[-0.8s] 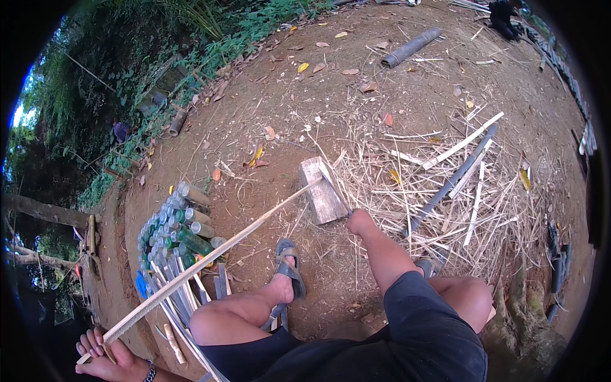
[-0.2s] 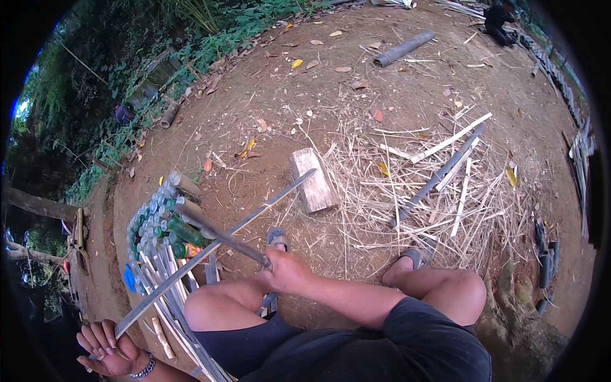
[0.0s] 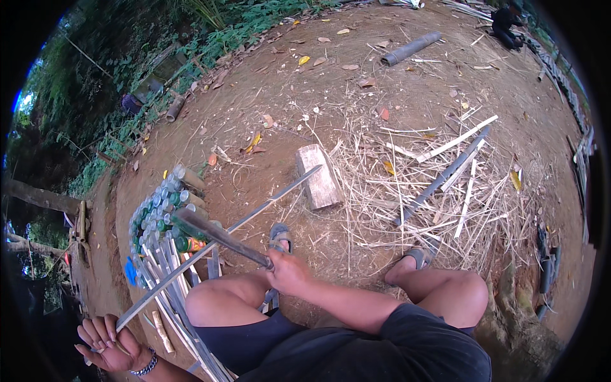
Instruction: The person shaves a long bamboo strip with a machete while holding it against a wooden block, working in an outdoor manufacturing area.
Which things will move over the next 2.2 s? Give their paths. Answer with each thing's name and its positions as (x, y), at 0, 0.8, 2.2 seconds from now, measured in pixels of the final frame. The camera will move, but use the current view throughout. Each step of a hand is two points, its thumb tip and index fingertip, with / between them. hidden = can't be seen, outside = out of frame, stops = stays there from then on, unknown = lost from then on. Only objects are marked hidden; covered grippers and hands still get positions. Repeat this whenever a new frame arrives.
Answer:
long bamboo strip: (210, 246) (219, 229) (449, 145)
machete: (229, 241) (326, 181) (554, 149)
left hand: (79, 348)/(96, 349) (63, 315)/(80, 329) (162, 210)/(164, 202)
right hand: (268, 270)/(270, 259) (334, 214)/(336, 212) (515, 131)/(504, 130)

